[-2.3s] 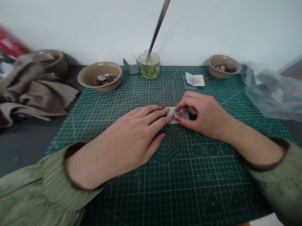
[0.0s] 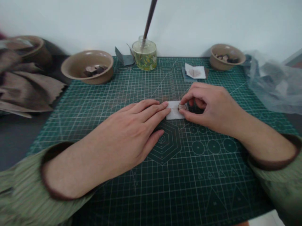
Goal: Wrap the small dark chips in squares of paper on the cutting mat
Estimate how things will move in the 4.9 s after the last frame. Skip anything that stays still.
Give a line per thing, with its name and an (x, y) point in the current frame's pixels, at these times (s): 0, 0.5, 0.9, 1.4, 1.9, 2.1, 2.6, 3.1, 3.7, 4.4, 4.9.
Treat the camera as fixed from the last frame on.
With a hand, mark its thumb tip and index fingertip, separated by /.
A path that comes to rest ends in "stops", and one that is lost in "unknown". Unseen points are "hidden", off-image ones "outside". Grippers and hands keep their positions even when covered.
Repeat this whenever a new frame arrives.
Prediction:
small dark chip: (182, 107) (183, 107) (182, 110) (180, 110) (180, 111) (181, 108) (180, 107) (180, 107) (175, 109) (181, 108) (178, 109)

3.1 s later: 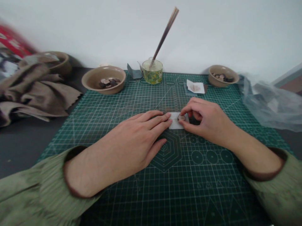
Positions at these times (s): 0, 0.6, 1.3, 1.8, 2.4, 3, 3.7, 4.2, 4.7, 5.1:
small dark chip: (181, 118) (177, 120) (182, 120) (180, 120) (179, 122) (190, 105) (199, 92) (182, 116) (180, 118) (179, 118)
white paper square with brown smudge: (176, 121) (176, 121) (176, 121) (176, 121) (176, 121) (179, 120) (178, 106) (176, 117) stops
left hand: (166, 141)/(177, 124) (166, 141)/(177, 124) (166, 142)/(176, 124) (166, 142)/(174, 124) (166, 141)/(175, 124) (171, 137)/(176, 121) (167, 112)/(170, 112) (167, 136)/(178, 122) stops
right hand: (182, 121)/(182, 119) (179, 123)/(178, 120) (182, 124)/(181, 120) (183, 121)/(181, 120) (181, 124)/(180, 121) (187, 110)/(187, 107) (196, 95)/(196, 96) (183, 119)/(182, 116) (182, 121)/(180, 118) (180, 120)/(179, 117)

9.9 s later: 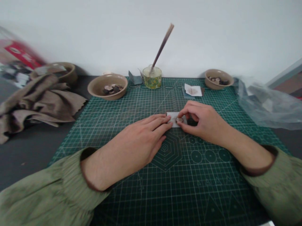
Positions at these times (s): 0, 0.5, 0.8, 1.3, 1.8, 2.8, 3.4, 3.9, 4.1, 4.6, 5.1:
small dark chip: (179, 120) (181, 118) (179, 119) (182, 117) (179, 117) (181, 118) (176, 118) (180, 120) (178, 117) (179, 120) (197, 98)
left hand: (166, 138)/(176, 126) (167, 138)/(176, 127) (167, 138)/(177, 126) (166, 138)/(176, 126) (166, 138)/(176, 127) (167, 139)/(180, 128) (168, 139)/(180, 128) (167, 137)/(177, 127) (167, 137)/(178, 127) (167, 137)/(176, 127) (174, 116)/(169, 112)
right hand: (180, 122)/(180, 120) (180, 121)/(180, 118) (179, 121)/(179, 118) (180, 120)/(181, 117) (179, 120)/(179, 118) (178, 121)/(179, 118) (178, 121)/(178, 118) (179, 122)/(179, 119) (179, 121)/(179, 118) (180, 120)/(180, 117) (194, 100)/(195, 98)

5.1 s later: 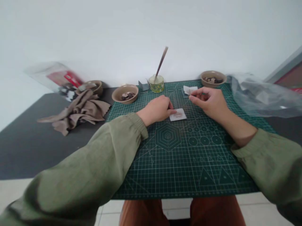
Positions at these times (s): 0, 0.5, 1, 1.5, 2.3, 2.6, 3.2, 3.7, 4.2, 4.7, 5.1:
small dark chip: (192, 96) (192, 95) (191, 95) (181, 112) (180, 113) (182, 112) (183, 113) (181, 112) (183, 112) (179, 112) (185, 103)
left hand: (175, 112)/(171, 110) (174, 112)/(174, 117) (172, 109)/(171, 103) (173, 124)/(180, 119) (169, 123)/(178, 117) (169, 125)/(178, 117) (168, 126)/(177, 116) (168, 126)/(177, 115) (168, 127)/(178, 116) (169, 127)/(179, 116) (170, 123)/(178, 116)
right hand: (189, 98)/(191, 97) (190, 97)/(190, 96) (189, 98)/(190, 97) (181, 113)/(182, 111) (181, 115)/(181, 113) (182, 114)/(181, 112) (182, 115)/(182, 113) (182, 115)/(182, 112) (181, 114)/(181, 112) (181, 114)/(181, 112) (184, 106)/(185, 105)

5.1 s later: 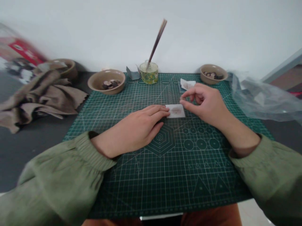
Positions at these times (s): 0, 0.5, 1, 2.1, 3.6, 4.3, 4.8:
small dark chip: (183, 99) (191, 89) (196, 85) (179, 112) (181, 101) (176, 113) (179, 113)
left hand: (164, 123)/(173, 114) (171, 109)/(167, 108) (172, 109)/(172, 112) (163, 123)/(173, 117) (168, 123)/(175, 109) (176, 119)/(174, 110) (176, 123)/(176, 110)
right hand: (181, 103)/(181, 101) (190, 92)/(191, 91) (194, 87)/(195, 87) (177, 114)/(177, 111) (176, 106)/(178, 104) (179, 117)/(177, 109) (182, 116)/(179, 109)

